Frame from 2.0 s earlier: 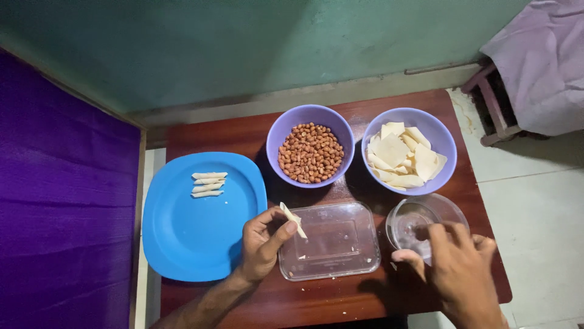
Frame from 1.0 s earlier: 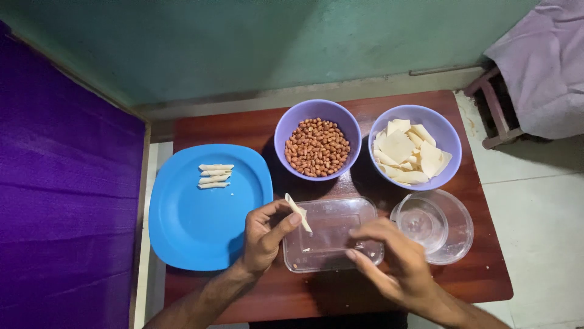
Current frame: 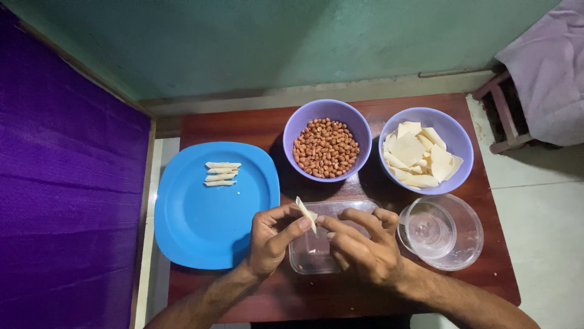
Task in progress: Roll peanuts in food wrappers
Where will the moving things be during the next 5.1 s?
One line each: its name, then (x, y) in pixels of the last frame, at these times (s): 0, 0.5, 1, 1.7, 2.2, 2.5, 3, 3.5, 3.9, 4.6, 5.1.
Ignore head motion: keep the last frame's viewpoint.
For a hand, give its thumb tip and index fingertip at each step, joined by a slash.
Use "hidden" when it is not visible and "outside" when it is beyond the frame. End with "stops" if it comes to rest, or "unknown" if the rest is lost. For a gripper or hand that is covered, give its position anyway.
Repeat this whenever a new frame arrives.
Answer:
rolled wrapper tube: (307, 214) (306, 209) (309, 215) (305, 208) (303, 213) (302, 217) (302, 221) (304, 226) stops
left hand: (308, 220)/(313, 221) (309, 219)/(314, 219) (310, 218)/(314, 219) (311, 218)/(314, 214) (313, 224)/(308, 218) (316, 228)/(308, 219) (318, 230)/(310, 222) stops
right hand: (336, 246)/(336, 238) (334, 243)/(333, 236) (331, 223)/(318, 200) (319, 231)/(313, 207) (312, 241)/(311, 210) (312, 232)/(312, 211) (314, 239)/(316, 217) (319, 235)/(320, 226) (327, 228)/(332, 225) (325, 232)/(329, 229) (331, 232)/(331, 227)

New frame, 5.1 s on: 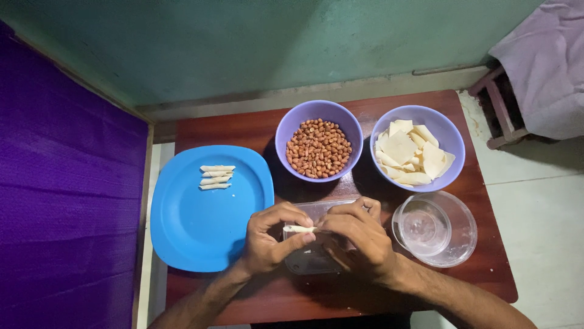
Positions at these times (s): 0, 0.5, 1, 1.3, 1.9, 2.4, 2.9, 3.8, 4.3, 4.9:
left hand: (314, 235)/(309, 226) (310, 228)/(297, 199) (312, 234)/(302, 206) (312, 232)/(299, 205) stops
right hand: (323, 233)/(322, 228) (321, 234)/(321, 228) (325, 238)/(330, 230) (321, 240)/(331, 225) (320, 233)/(327, 223) (318, 241)/(326, 217) (329, 240)/(336, 216) (316, 238)/(324, 220) (314, 240)/(325, 223) (319, 228)/(310, 215)

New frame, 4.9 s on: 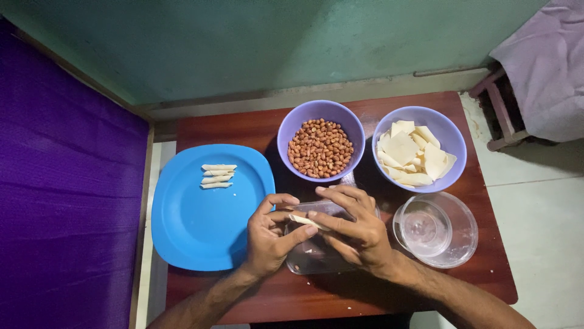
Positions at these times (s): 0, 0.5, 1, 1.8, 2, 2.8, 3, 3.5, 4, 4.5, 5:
rolled wrapper tube: (307, 222) (303, 221) (302, 226) (309, 230) (312, 231) (310, 230) (308, 231) (309, 229) (312, 229) (320, 225) (314, 223)
left hand: (314, 229)/(298, 206) (315, 230)/(309, 220) (315, 233)/(302, 213) (314, 234)/(301, 213) (315, 234)/(302, 215) (312, 232)/(303, 214) (314, 232)/(305, 218) (318, 237)/(302, 217) (320, 236)/(314, 222) (316, 229)/(313, 222) (317, 228)/(309, 209)
right hand: (321, 228)/(313, 215) (318, 231)/(313, 218) (318, 232)/(311, 219) (316, 237)/(317, 229) (316, 240)/(317, 231) (316, 239)/(319, 220) (317, 238)/(319, 229) (322, 234)/(325, 224) (321, 232)/(325, 223) stops

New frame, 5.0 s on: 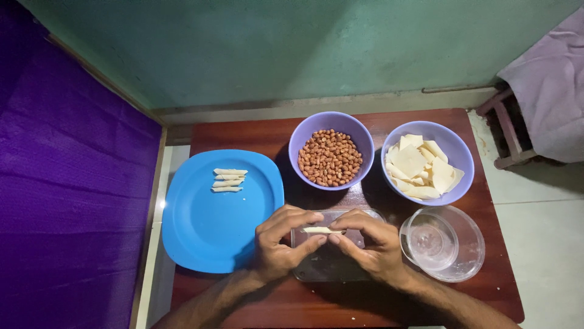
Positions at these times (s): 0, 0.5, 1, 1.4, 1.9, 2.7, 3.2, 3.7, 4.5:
rolled wrapper tube: (323, 230) (327, 234) (327, 234) (320, 235) (320, 233) (315, 232) (251, 233) (226, 202) (228, 193)
left hand: (326, 236)/(319, 216) (328, 237)/(325, 229) (325, 236)/(313, 218) (325, 239)/(318, 223) (325, 236)/(313, 224) (313, 236)/(310, 234) (244, 236)/(243, 234) (214, 207)/(213, 205) (214, 197)/(213, 198)
right hand: (331, 239)/(332, 228) (331, 240)/(332, 230) (330, 240)/(332, 229) (331, 241)/(331, 233) (331, 240)/(334, 231) (325, 240)/(327, 231) (266, 242)/(263, 236) (239, 204)/(233, 202) (241, 191)/(239, 189)

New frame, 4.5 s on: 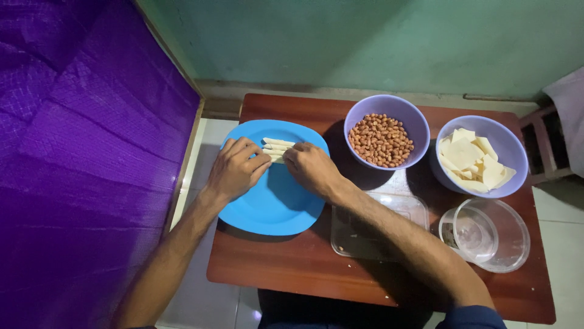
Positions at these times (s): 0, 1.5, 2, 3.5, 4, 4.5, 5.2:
flat square wrapper sheet: (463, 154) (463, 154) (463, 154) (463, 154) (499, 145) (466, 148) (468, 138)
left hand: (267, 161)/(267, 162) (381, 158)/(389, 139) (386, 164)/(394, 128) (455, 149)/(453, 142) (494, 148)/(493, 141) (460, 150)/(451, 143) (462, 134)/(454, 129)
right hand: (290, 161)/(287, 159) (498, 160)/(479, 139) (466, 177)/(468, 147) (476, 156)/(479, 142) (512, 144)/(514, 118) (486, 162)/(485, 156) (464, 170)/(463, 159)

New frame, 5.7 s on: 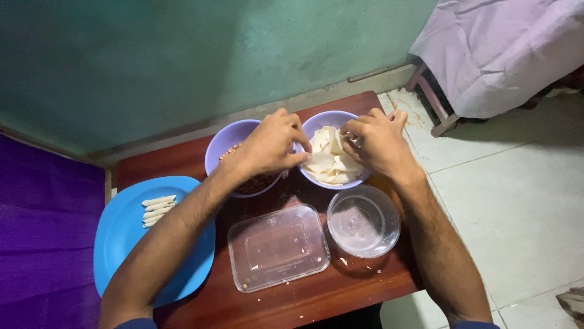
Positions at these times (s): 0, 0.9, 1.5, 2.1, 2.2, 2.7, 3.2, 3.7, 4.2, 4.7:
flat square wrapper sheet: (319, 159) (319, 152) (320, 143) (326, 140) (327, 140) (328, 140) (327, 138) (321, 135) (328, 144) (326, 144)
left hand: (308, 157)/(305, 154) (303, 158)/(307, 145) (307, 135)/(306, 137) (319, 135)/(316, 140) (320, 145)/(317, 141) (317, 150)/(313, 142) (315, 137)/(310, 137) (312, 134)/(313, 120) (307, 147)/(310, 135) (317, 150)/(315, 138)
right hand: (346, 145)/(351, 141) (334, 160)/(332, 151) (334, 138)/(333, 120) (331, 137)/(321, 121) (331, 132)/(324, 120) (333, 122)/(327, 124) (332, 125)/(330, 121) (331, 131)/(329, 123) (346, 131)/(345, 118) (344, 135)/(348, 132)

